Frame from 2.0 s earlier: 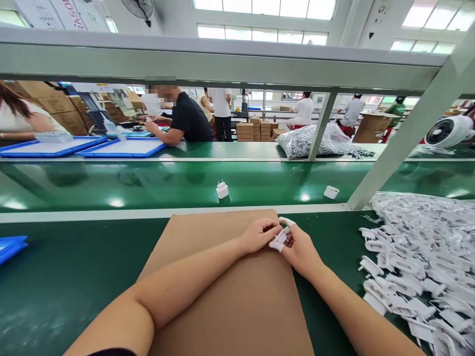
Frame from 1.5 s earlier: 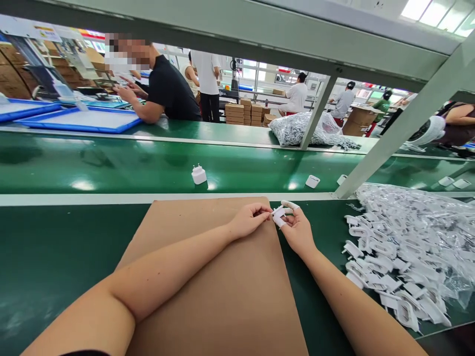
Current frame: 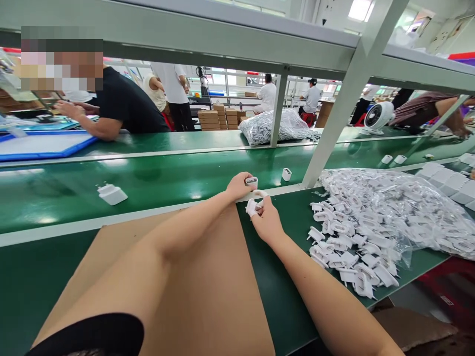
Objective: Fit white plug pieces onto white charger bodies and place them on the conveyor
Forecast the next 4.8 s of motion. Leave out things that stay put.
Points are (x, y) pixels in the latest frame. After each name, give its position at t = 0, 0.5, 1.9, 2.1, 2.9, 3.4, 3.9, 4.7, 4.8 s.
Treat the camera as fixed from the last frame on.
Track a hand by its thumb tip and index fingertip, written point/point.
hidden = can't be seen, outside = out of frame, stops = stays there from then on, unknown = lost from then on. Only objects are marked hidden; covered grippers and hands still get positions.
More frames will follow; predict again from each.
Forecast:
white charger body: (252, 182) (170, 249) (165, 247) (203, 203) (174, 186) stops
white plug piece: (252, 207) (124, 249) (164, 244) (202, 197) (170, 180) stops
white charger body: (286, 174) (286, 174) (286, 174) (286, 174) (229, 180) (233, 211) (226, 222) (215, 225) (214, 224)
white plug piece: hidden hidden hidden hidden (253, 218) (255, 209) (171, 215) (156, 225) (154, 226)
left hand: (254, 189)/(253, 182) (235, 240)/(233, 224) (235, 237)/(232, 232) (226, 204)/(224, 198) (238, 185)/(230, 179) (241, 213)/(241, 205) (242, 229)/(241, 226) stops
right hand: (251, 210)/(251, 196) (234, 212)/(239, 211) (241, 217)/(237, 209) (288, 197)/(305, 192) (261, 216)/(256, 210) (255, 204)/(258, 201) (239, 213)/(241, 206) (245, 218)/(235, 214) (244, 218)/(234, 214)

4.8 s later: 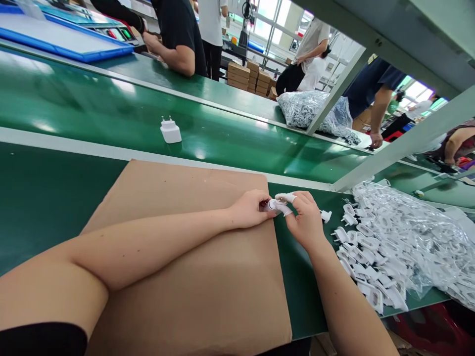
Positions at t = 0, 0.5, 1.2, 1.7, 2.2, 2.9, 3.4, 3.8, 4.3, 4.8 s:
white charger body: (270, 206) (270, 207) (282, 211) (302, 222) (256, 162) (215, 148) stops
white plug piece: (275, 205) (272, 206) (291, 211) (313, 220) (258, 156) (217, 137) stops
white plug piece: (326, 216) (326, 216) (326, 216) (326, 216) (326, 216) (326, 216) (315, 208) (306, 201) (296, 207) (298, 203)
left hand: (278, 215)/(275, 210) (277, 214)/(274, 210) (280, 217)/(272, 212) (287, 220)/(279, 207) (253, 161)/(245, 155) (281, 198)/(287, 193) (277, 196)/(279, 192) (277, 196)/(280, 191) (277, 197)/(280, 192) (277, 191)/(278, 187)
right hand: (286, 205)/(276, 198) (284, 205)/(274, 197) (287, 209)/(276, 204) (280, 206)/(278, 193) (294, 195)/(291, 187) (297, 204)/(304, 190) (310, 209)/(318, 195) (308, 201)/(302, 187) (293, 205)/(291, 201) (296, 202)/(290, 195)

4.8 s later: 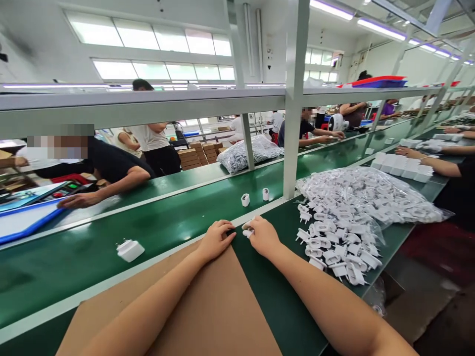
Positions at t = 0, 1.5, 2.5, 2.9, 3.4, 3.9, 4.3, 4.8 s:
white charger body: (246, 200) (199, 262) (173, 271) (164, 274) (148, 279) (142, 285) (181, 226) (154, 237)
white plug piece: (248, 232) (200, 251) (142, 275) (137, 278) (146, 277) (137, 284) (173, 222) (142, 234)
white charger body: (266, 194) (266, 194) (266, 194) (266, 194) (266, 194) (266, 194) (266, 194) (240, 217)
left hand: (234, 232)/(235, 228) (230, 263)/(221, 260) (227, 262)/(221, 267) (225, 263)/(222, 266) (226, 264)/(222, 267) (227, 265)/(223, 266) (217, 221)/(214, 220) (184, 226)/(162, 219)
right hand: (248, 232)/(243, 229) (228, 242)/(230, 236) (220, 252)/(215, 247) (221, 251)/(216, 251) (225, 251)/(219, 251) (228, 251)/(223, 252) (276, 259)/(265, 238) (292, 247)/(280, 240)

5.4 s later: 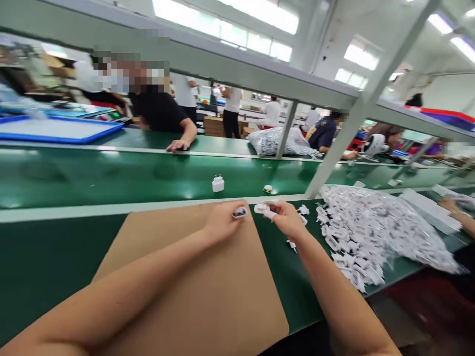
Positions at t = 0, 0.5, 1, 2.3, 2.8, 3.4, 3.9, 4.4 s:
white charger body: (239, 212) (231, 216) (215, 217) (219, 227) (266, 229) (257, 205) (238, 186) (238, 186)
white plug piece: (263, 209) (228, 199) (195, 206) (213, 224) (275, 225) (259, 200) (238, 180) (238, 180)
charger body with exposed circuit: (268, 189) (268, 189) (268, 189) (268, 189) (268, 189) (268, 189) (268, 189) (218, 196)
white plug piece: (292, 244) (292, 244) (292, 244) (292, 244) (292, 244) (292, 244) (276, 223) (268, 223)
left hand: (239, 218)/(242, 208) (249, 235)/(248, 228) (248, 233)/(242, 232) (248, 238)/(243, 235) (250, 240)/(244, 239) (248, 210)/(248, 206) (223, 187)/(217, 174) (219, 200)/(217, 193)
right hand: (262, 214)/(259, 206) (256, 215)/(257, 213) (247, 225)/(242, 220) (251, 230)/(247, 231) (248, 236)/(254, 237) (292, 240)/(283, 225) (276, 225)/(272, 220) (262, 227)/(258, 219)

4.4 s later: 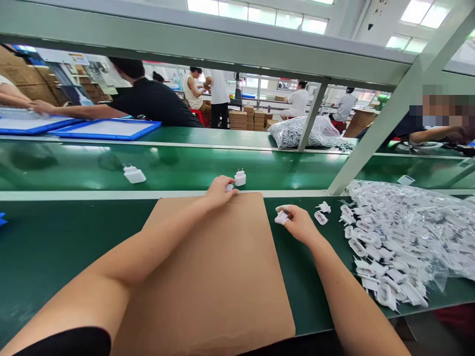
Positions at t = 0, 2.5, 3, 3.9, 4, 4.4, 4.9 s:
white plug piece: (281, 218) hidden (356, 245) (257, 210) (254, 209) (248, 214) (238, 219)
white charger body: hidden (304, 180) (295, 181) (238, 216) (239, 216) (242, 222) (237, 223)
left hand: (235, 191)/(233, 185) (298, 208)/(296, 191) (299, 187)/(295, 179) (250, 228)/(251, 217) (251, 228)/(252, 218) (257, 232)/(254, 228) (258, 232)/(254, 232)
right hand: (276, 221)/(272, 213) outside (341, 246)/(336, 231) (262, 213)/(263, 208) (259, 215)/(262, 206) (258, 218)/(259, 215) (257, 220)/(251, 218)

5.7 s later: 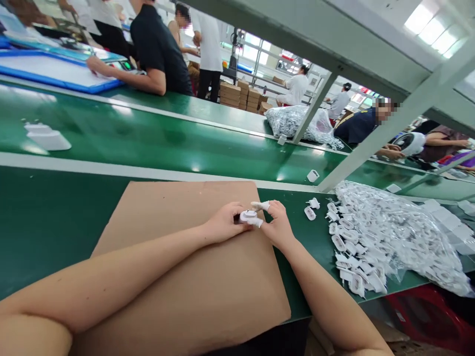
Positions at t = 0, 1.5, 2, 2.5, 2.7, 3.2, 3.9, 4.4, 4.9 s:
white plug piece: (250, 215) (303, 148) stops
white charger body: (246, 218) (301, 152) stops
white charger body: (313, 176) (313, 176) (302, 181) (285, 202) (267, 214) (249, 216) (247, 214) (248, 215) (246, 209)
white plug piece: (310, 213) (276, 215) (277, 214) (282, 204) (285, 207) (265, 215) (261, 209) (264, 210) (265, 215)
left hand: (254, 226)/(252, 223) (283, 178)/(276, 162) (290, 179)/(287, 172) (268, 210)/(256, 202) (262, 225)/(252, 209) (255, 225)/(251, 219) (256, 227)/(250, 203) (248, 223)/(254, 214) (242, 222)/(248, 198)
right hand: (255, 214)/(254, 204) (274, 215)/(274, 209) (275, 216)/(272, 214) (276, 205)/(276, 203) (276, 203)/(273, 204) (261, 211)/(262, 201) (263, 212)/(263, 205) (262, 210)/(264, 201) (263, 214)/(263, 210)

